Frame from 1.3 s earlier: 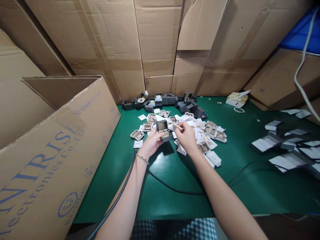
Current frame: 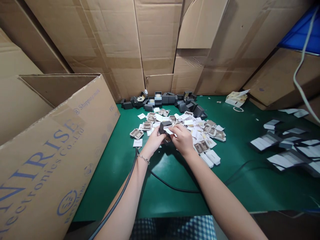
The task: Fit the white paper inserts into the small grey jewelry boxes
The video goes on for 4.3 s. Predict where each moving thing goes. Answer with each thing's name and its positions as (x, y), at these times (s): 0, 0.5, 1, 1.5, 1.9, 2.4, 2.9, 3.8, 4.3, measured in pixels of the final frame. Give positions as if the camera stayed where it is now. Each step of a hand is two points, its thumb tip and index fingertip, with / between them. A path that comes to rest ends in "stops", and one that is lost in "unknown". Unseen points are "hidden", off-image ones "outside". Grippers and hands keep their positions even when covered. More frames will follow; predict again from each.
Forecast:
right hand: (173, 132)/(168, 130) (171, 134)/(168, 134) (170, 135)/(164, 130) (171, 134)/(162, 131) (170, 134)/(161, 131) (168, 130)/(165, 127) (165, 132)/(165, 138) (179, 125)/(175, 126) (172, 134)/(168, 132)

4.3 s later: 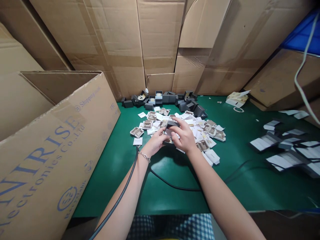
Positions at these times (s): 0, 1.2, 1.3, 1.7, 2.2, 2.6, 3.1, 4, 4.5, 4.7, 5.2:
small grey hinged jewelry box: (171, 129) (164, 130) (165, 130) (165, 130) (169, 129) (172, 131) (170, 129) (166, 129) (163, 130) (161, 127) (171, 124)
left hand: (171, 137)/(172, 129) (168, 139)/(168, 133) (168, 139)/(168, 133) (169, 139)/(170, 132) (169, 139)/(171, 133) (170, 138)/(173, 131) (171, 138)/(171, 133) (168, 132)/(168, 127) (164, 130)/(165, 128) (159, 126)/(162, 126) (166, 126)/(168, 123)
right hand: (172, 133)/(168, 130) (167, 136)/(163, 133) (169, 136)/(164, 133) (166, 134)/(163, 133) (165, 134)/(165, 132) (167, 131)/(168, 130) (167, 131)/(166, 130) (169, 132)/(168, 132) (170, 126)/(167, 126) (171, 123)/(167, 122) (173, 128)/(177, 117)

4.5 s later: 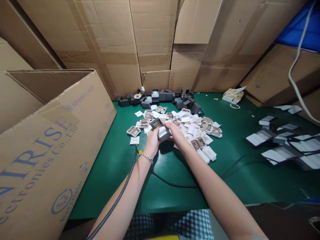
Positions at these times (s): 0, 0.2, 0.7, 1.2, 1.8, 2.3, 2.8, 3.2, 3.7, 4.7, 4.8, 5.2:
small grey hinged jewelry box: (160, 129) (158, 126) (167, 122) (169, 127) (162, 127) (148, 123) (147, 124) (146, 124) (148, 122) stops
white folded paper insert: hidden hidden (167, 122) (169, 126) (162, 126) (169, 124) (167, 125) (166, 126) (165, 124) (168, 122) (170, 120) (177, 116)
left hand: (160, 128)/(161, 126) (156, 125)/(158, 125) (162, 124)/(164, 121) (166, 132)/(164, 120) (164, 129)/(163, 123) (146, 127)/(147, 124) (146, 127)/(147, 126) (145, 126)/(146, 125) (148, 121)/(149, 120) (148, 122)/(150, 121) (149, 122)/(151, 120) (152, 122)/(151, 120)
right hand: (166, 125)/(163, 124) (167, 122)/(164, 121) (170, 126)/(174, 115) (175, 128)/(174, 116) (168, 127)/(168, 118) (169, 127)/(166, 125) (167, 129)/(163, 125) (166, 129)/(163, 124) (166, 129)/(163, 121) (171, 125)/(170, 120) (174, 123)/(175, 117) (178, 120)/(180, 115)

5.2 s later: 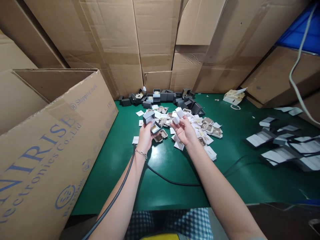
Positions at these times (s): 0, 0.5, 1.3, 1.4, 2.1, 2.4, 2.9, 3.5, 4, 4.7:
small grey hinged jewelry box: (151, 123) (154, 124) (157, 124) (157, 124) (156, 125) (157, 125) (156, 124) (158, 123) (161, 123) (163, 124)
white folded paper insert: (178, 116) (169, 122) (170, 122) (171, 121) (165, 123) (163, 125) (160, 127) (160, 126) (161, 127) (162, 129)
left hand: (153, 121)/(152, 120) (157, 122)/(160, 122) (158, 122)/(159, 120) (157, 121)/(157, 119) (157, 123)/(155, 119) (157, 123)/(155, 118) (156, 123)/(153, 119) (155, 122)/(154, 118) (156, 122)/(156, 118) (158, 123)/(158, 119)
right hand: (178, 120)/(181, 115) (172, 123)/(173, 119) (167, 124)/(173, 116) (169, 122)/(175, 117) (163, 127)/(166, 120) (159, 132)/(164, 119) (157, 135)/(160, 121) (158, 132)/(162, 121) (158, 129)/(164, 121) (161, 130)/(161, 128)

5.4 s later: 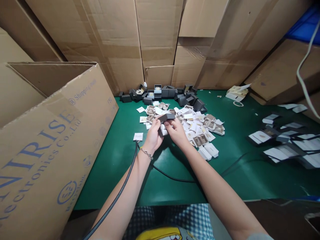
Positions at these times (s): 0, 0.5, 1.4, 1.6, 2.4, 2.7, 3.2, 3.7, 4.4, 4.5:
small grey hinged jewelry box: (166, 123) (164, 122) (164, 122) (164, 122) (160, 123) (161, 123) (162, 120) (156, 119) (148, 117) (148, 116)
white folded paper insert: (163, 129) (162, 129) (163, 130) (163, 129) (165, 128) (164, 128) (165, 125) (159, 123) (151, 120) (150, 120)
right hand: (165, 122)/(161, 124) (163, 124)/(162, 125) (165, 124)/(161, 126) (166, 124)/(163, 125) (166, 122)/(166, 126) (166, 122)/(166, 126) (168, 120)/(165, 120) (165, 123)/(168, 114) (156, 136)/(156, 134) (153, 140)/(155, 136)

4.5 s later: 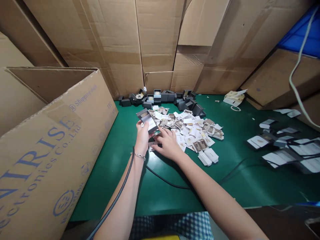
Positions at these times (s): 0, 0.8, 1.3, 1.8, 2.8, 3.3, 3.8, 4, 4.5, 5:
small grey hinged jewelry box: (147, 121) (145, 119) (154, 122) (161, 123) (167, 124) (169, 127) (168, 127) (168, 127) (169, 128) (174, 132)
white folded paper insert: (150, 125) (147, 122) (155, 124) (161, 127) (165, 130) (168, 131) (168, 131) (167, 131) (168, 132) (173, 135)
white paper lid insert: (153, 146) (157, 144) (177, 122) (170, 123) (169, 125) (169, 123) (168, 122) (167, 122) (169, 122) (175, 125)
left hand: (148, 122)/(145, 121) (147, 121)/(140, 118) (154, 124)/(145, 120) (162, 128)/(152, 120) (164, 130)/(154, 119) (167, 129)/(166, 131) (166, 129)/(165, 131) (166, 130)/(165, 131) (167, 132)/(167, 131) (172, 134)/(171, 134)
right hand: (153, 145)/(155, 141) (156, 146)/(155, 146) (173, 124)/(180, 122) (174, 125)/(173, 119) (170, 127)/(167, 126) (174, 125)/(170, 122) (175, 127)/(167, 121) (177, 129)/(167, 121) (175, 125)/(176, 116) (173, 124)/(173, 123)

